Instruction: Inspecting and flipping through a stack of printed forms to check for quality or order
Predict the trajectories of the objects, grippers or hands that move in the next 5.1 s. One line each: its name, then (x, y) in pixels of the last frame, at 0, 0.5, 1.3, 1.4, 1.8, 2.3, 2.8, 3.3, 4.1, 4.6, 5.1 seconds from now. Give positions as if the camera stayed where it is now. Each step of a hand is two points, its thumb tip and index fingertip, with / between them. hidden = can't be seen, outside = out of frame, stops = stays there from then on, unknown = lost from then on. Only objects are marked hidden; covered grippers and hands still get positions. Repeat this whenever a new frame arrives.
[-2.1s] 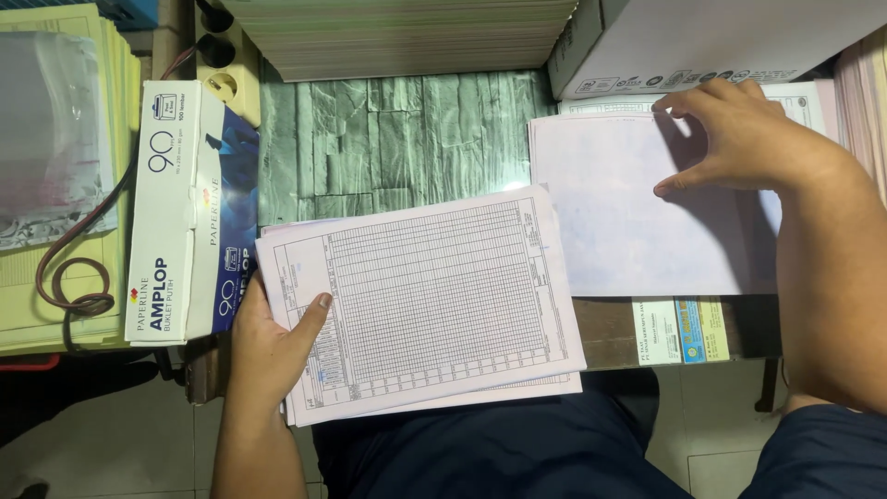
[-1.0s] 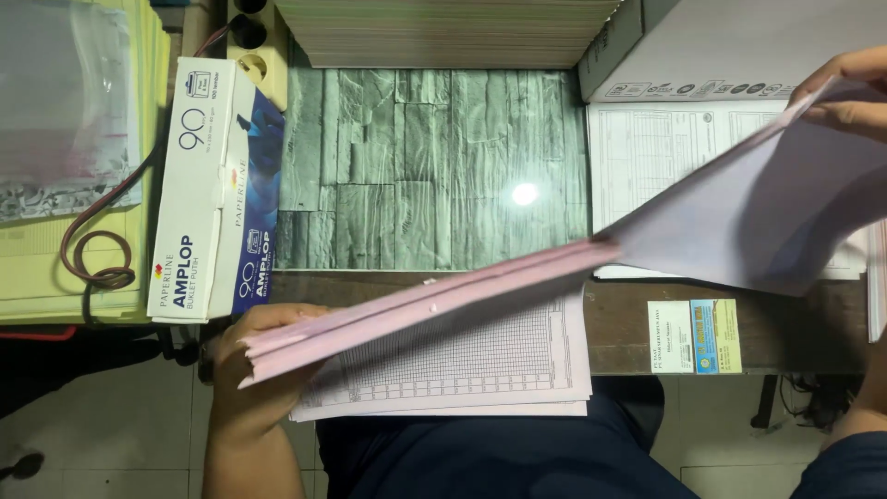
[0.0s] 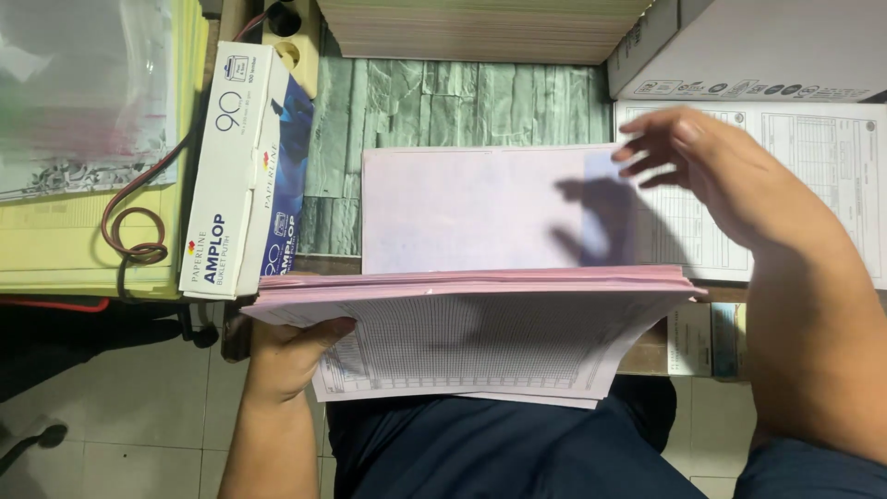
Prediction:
thick stack of pink printed forms: (468, 330) (496, 230) (507, 243) (512, 245) (502, 244) (499, 245) (494, 243) (496, 242) (484, 243) (489, 234) (498, 239)
left hand: (349, 320)/(330, 282) (404, 223)/(370, 187) (407, 232)/(355, 169) (405, 231)/(355, 169) (399, 228)/(353, 171) (390, 229)/(338, 175) (392, 227)/(347, 171) (394, 228)/(333, 164) stops
right hand: (673, 127)/(615, 138) (618, 271)/(641, 211) (653, 327)/(680, 267) (673, 322)/(684, 271) (673, 348)/(670, 274) (621, 345)/(635, 288) (654, 346)/(669, 282) (672, 347)/(675, 276) (643, 285)/(615, 248) (623, 245)/(597, 217) (609, 259)/(611, 216)

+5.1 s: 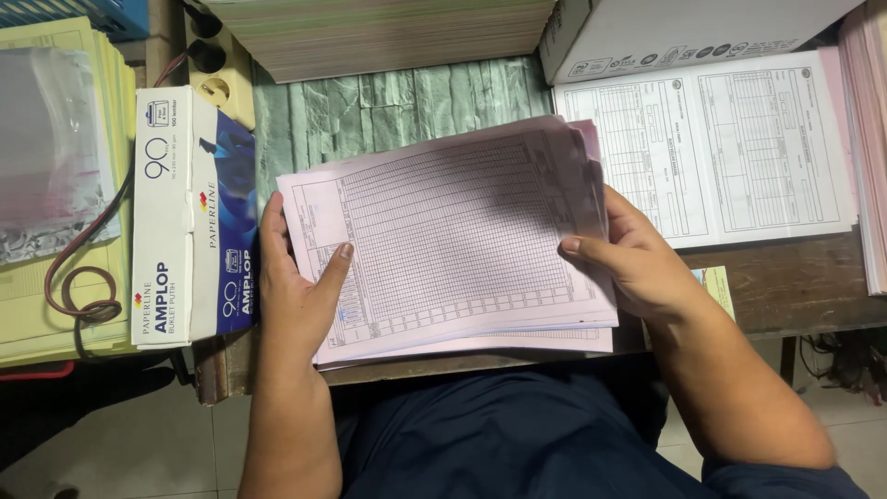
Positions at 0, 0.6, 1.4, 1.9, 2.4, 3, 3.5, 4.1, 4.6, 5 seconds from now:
thick stack of pink printed forms: (450, 243) (478, 241) (462, 241) (447, 259) (441, 285) (461, 291) (446, 282) (423, 183) (426, 178) (422, 164)
left hand: (350, 249)/(277, 196) (347, 269)/(336, 241) (333, 267)/(274, 240) (307, 283)/(290, 246) (332, 288)/(325, 245) (357, 347)/(333, 246) (327, 286)/(323, 248) (288, 276)/(234, 232) (297, 255)/(244, 216) (321, 246)/(281, 220)
right hand: (564, 246)/(560, 203) (629, 256)/(635, 204) (584, 221)/(609, 191) (588, 268)/(600, 199) (547, 304)/(541, 225) (570, 297)/(562, 226) (552, 268)/(547, 233) (600, 185)/(598, 166) (553, 181)/(563, 143) (533, 182)/(545, 129)

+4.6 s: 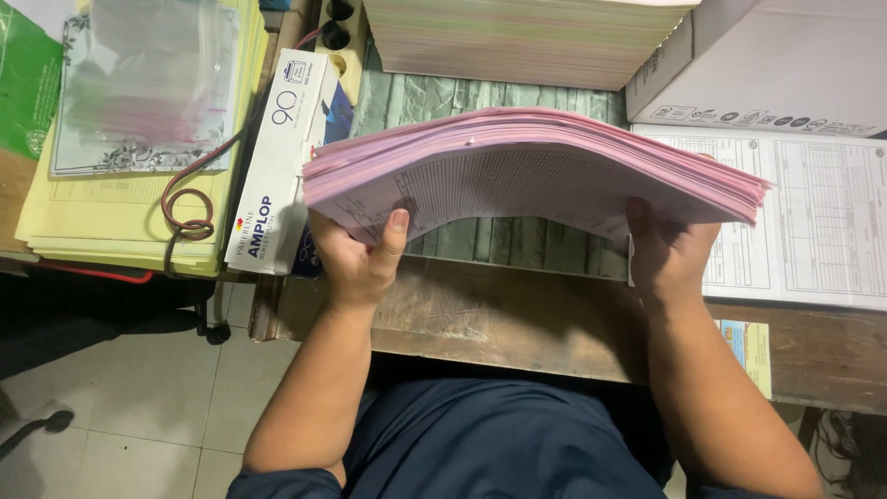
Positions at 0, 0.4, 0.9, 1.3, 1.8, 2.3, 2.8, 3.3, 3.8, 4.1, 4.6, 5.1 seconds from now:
thick stack of pink printed forms: (524, 169) (518, 159) (500, 154) (466, 165) (519, 238) (493, 261) (485, 264) (484, 260) (474, 264) (470, 263) stops
left hand: (396, 212)/(357, 170) (406, 214)/(377, 184) (387, 197)/(340, 159) (399, 201)/(364, 172) (395, 232)/(385, 184) (399, 235)/(390, 199) (394, 232)/(385, 201) (391, 233)/(379, 205) stops
right hand: (637, 195)/(649, 165) (616, 194)/(636, 150) (628, 192)/(614, 178) (604, 217)/(633, 183) (635, 241)/(642, 208) (644, 239)/(642, 227) (637, 153)/(668, 155) (631, 155)/(668, 146) (732, 217)/(737, 205) (774, 314)/(775, 248) (770, 308)/(765, 254) (810, 273)/(788, 249)

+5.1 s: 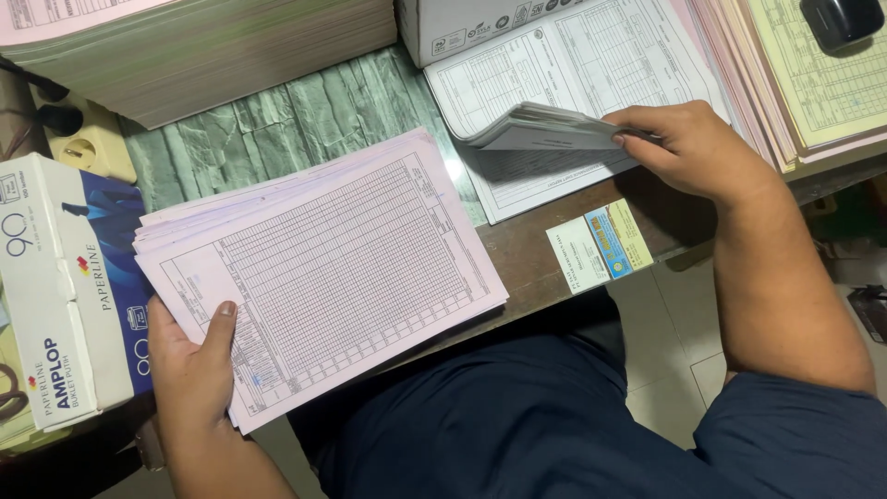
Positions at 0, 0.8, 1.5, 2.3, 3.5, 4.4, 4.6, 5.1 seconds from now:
thick stack of pink printed forms: (326, 280) (329, 284) (335, 285) (352, 281) (362, 282) (299, 309) (360, 274) (319, 289)
stack of white printed forms: (575, 104) (566, 101) (558, 109) stops
left hand: (226, 305)/(193, 283) (226, 308)/(200, 287) (225, 307)/(203, 288) (209, 337)/(162, 308) (263, 351)/(259, 307) (254, 361)/(242, 309) (274, 386)/(234, 314) (244, 366)/(207, 304)
right hand: (626, 144)/(603, 129) (647, 81)/(687, 40) (594, 102)/(629, 40) (473, 244)/(464, 214) (470, 293)/(444, 239) (435, 335)/(385, 252) (434, 277)/(410, 213) (440, 309)/(414, 236)

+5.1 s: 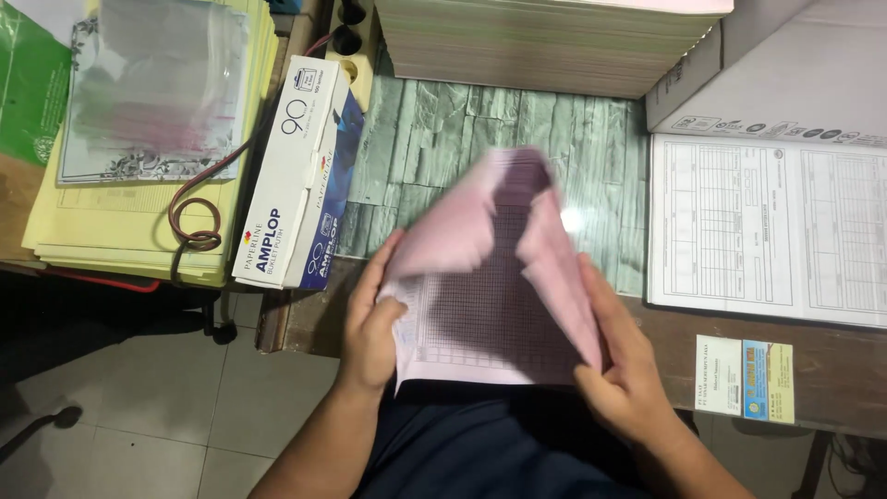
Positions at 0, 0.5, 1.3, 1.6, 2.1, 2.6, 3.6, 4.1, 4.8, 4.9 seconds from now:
thick stack of pink printed forms: (499, 277) (501, 275) (525, 269) (544, 240) (555, 213) (576, 223) (592, 189) (560, 197) (524, 281) (522, 283)
left hand: (409, 309)/(406, 242) (421, 301)/(405, 237) (428, 261)/(387, 206) (416, 240)/(409, 200) (401, 242)/(380, 196) (412, 256)/(409, 210) (420, 231)/(412, 180) (443, 246)/(419, 219) (421, 261)/(425, 235) (409, 264)/(422, 238)
right hand: (592, 353)/(602, 275) (612, 347)/(612, 267) (629, 269)/(638, 240) (655, 247)/(678, 208) (685, 231)/(711, 201) (689, 239)/(694, 209) (700, 223)/(711, 204) (636, 258)/(643, 238) (621, 297)/(622, 276) (625, 297)/(621, 268)

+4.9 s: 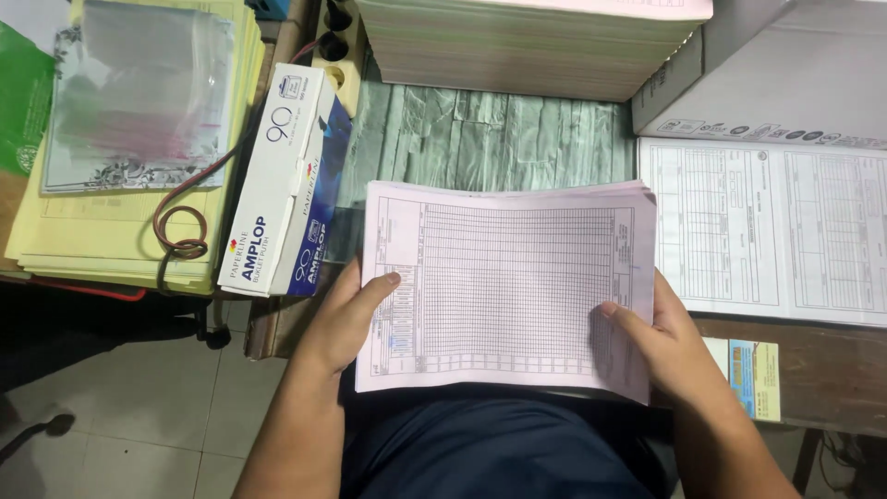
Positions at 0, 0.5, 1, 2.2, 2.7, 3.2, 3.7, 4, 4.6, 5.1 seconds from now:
thick stack of pink printed forms: (509, 291) (514, 296) (536, 297) (504, 298) (510, 289) (550, 188) (549, 205) (549, 204) (534, 234) (524, 301)
left hand: (395, 274)/(409, 247) (407, 306)/(405, 263) (432, 357)/(442, 290) (406, 328)/(409, 241) (408, 310)/(386, 232) (388, 279)/(347, 240) (387, 241)/(386, 214) (405, 244)/(383, 202) (406, 245)/(392, 206) (417, 267)/(411, 241)
right hand: (610, 305)/(607, 276) (616, 324)/(612, 278) (609, 336)/(612, 260) (596, 361)/(604, 269) (614, 325)/(625, 264) (668, 274)/(747, 219) (643, 237)/(671, 196) (643, 243)/(668, 207) (652, 271)/(662, 235) (621, 310)/(622, 294)

